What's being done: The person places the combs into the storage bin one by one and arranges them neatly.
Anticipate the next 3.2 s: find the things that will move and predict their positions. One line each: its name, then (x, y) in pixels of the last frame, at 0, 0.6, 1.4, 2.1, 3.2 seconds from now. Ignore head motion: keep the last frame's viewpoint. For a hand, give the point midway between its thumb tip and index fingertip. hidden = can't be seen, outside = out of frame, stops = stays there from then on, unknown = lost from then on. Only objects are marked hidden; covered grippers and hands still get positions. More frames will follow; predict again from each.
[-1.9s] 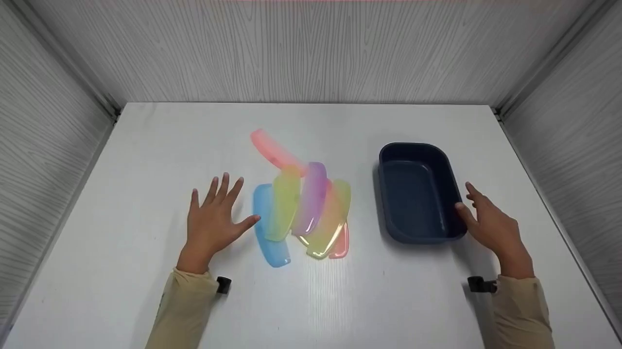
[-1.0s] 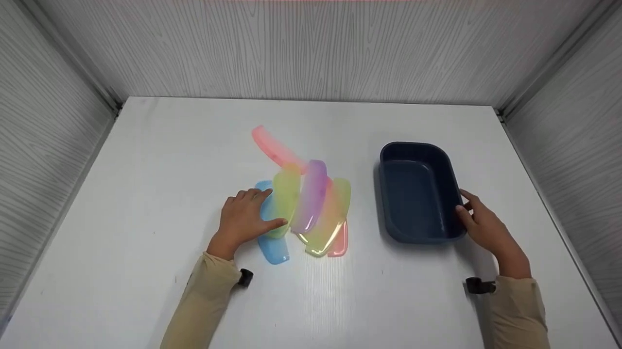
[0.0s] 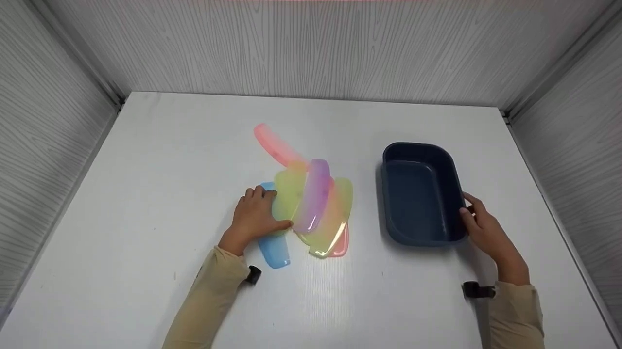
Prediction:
yellow-green comb: (290, 197) (290, 193) (287, 189) (295, 180) (373, 166)
blue comb: (270, 227) (273, 244) stops
left hand: (279, 204) (274, 198) (268, 195) (276, 186) (351, 173)

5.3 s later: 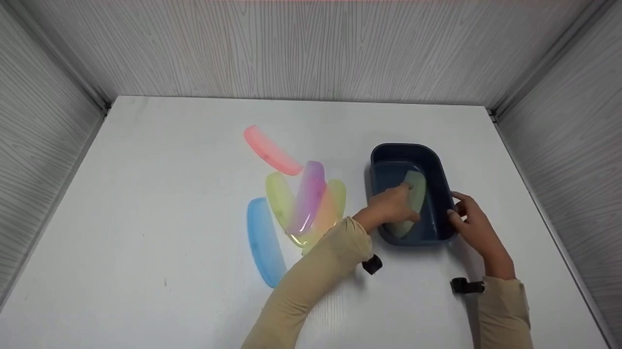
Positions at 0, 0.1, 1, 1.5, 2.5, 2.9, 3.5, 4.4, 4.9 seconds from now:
left hand: (412, 196) (412, 197) (411, 205) (410, 207) (412, 198) (405, 196) (405, 197) (410, 195) (418, 181)

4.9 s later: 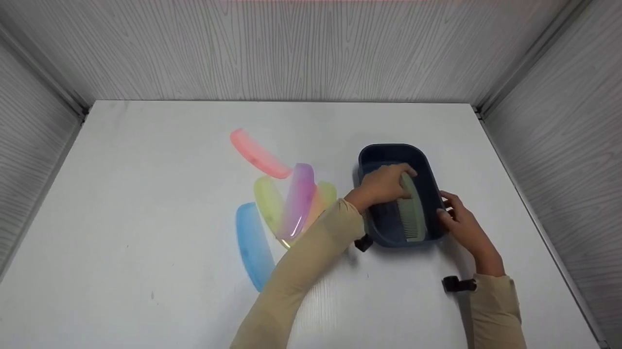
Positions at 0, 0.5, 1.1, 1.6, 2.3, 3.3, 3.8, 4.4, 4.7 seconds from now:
purple comb: (298, 201) (298, 201) (298, 201) (298, 201) (300, 201) (299, 202) (301, 201) (317, 187) (328, 181)
left hand: (408, 181) (361, 164) (304, 167) (297, 176) (297, 183) (292, 179) (294, 183) (309, 169) (320, 162)

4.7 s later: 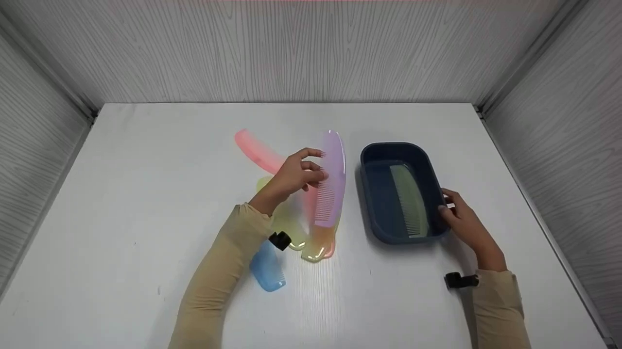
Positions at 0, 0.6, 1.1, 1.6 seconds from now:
purple comb: (330, 179) (366, 176) (379, 179) (381, 185)
left hand: (322, 161) (355, 159) (367, 163) (369, 168)

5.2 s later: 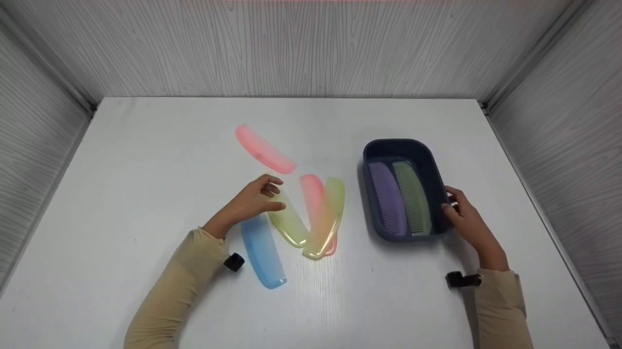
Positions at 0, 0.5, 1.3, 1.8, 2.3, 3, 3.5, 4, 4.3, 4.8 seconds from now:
left hand: (280, 190) (256, 193) (247, 213) (249, 218) (242, 219) (248, 232) (249, 236) (246, 234) (245, 238) (240, 233)

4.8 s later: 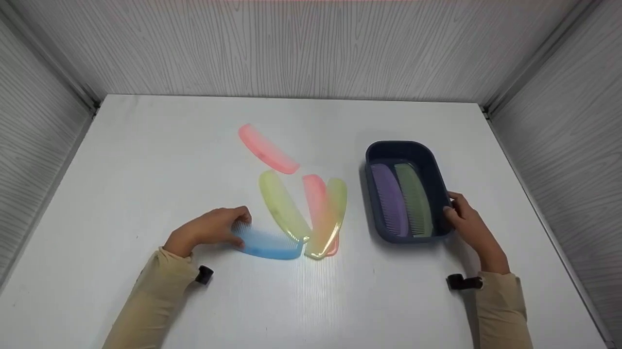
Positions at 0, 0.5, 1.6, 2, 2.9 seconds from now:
blue comb: (266, 243) (271, 234) (324, 200) (347, 192) (377, 187)
left hand: (242, 232) (250, 224) (307, 191) (328, 185) (364, 182)

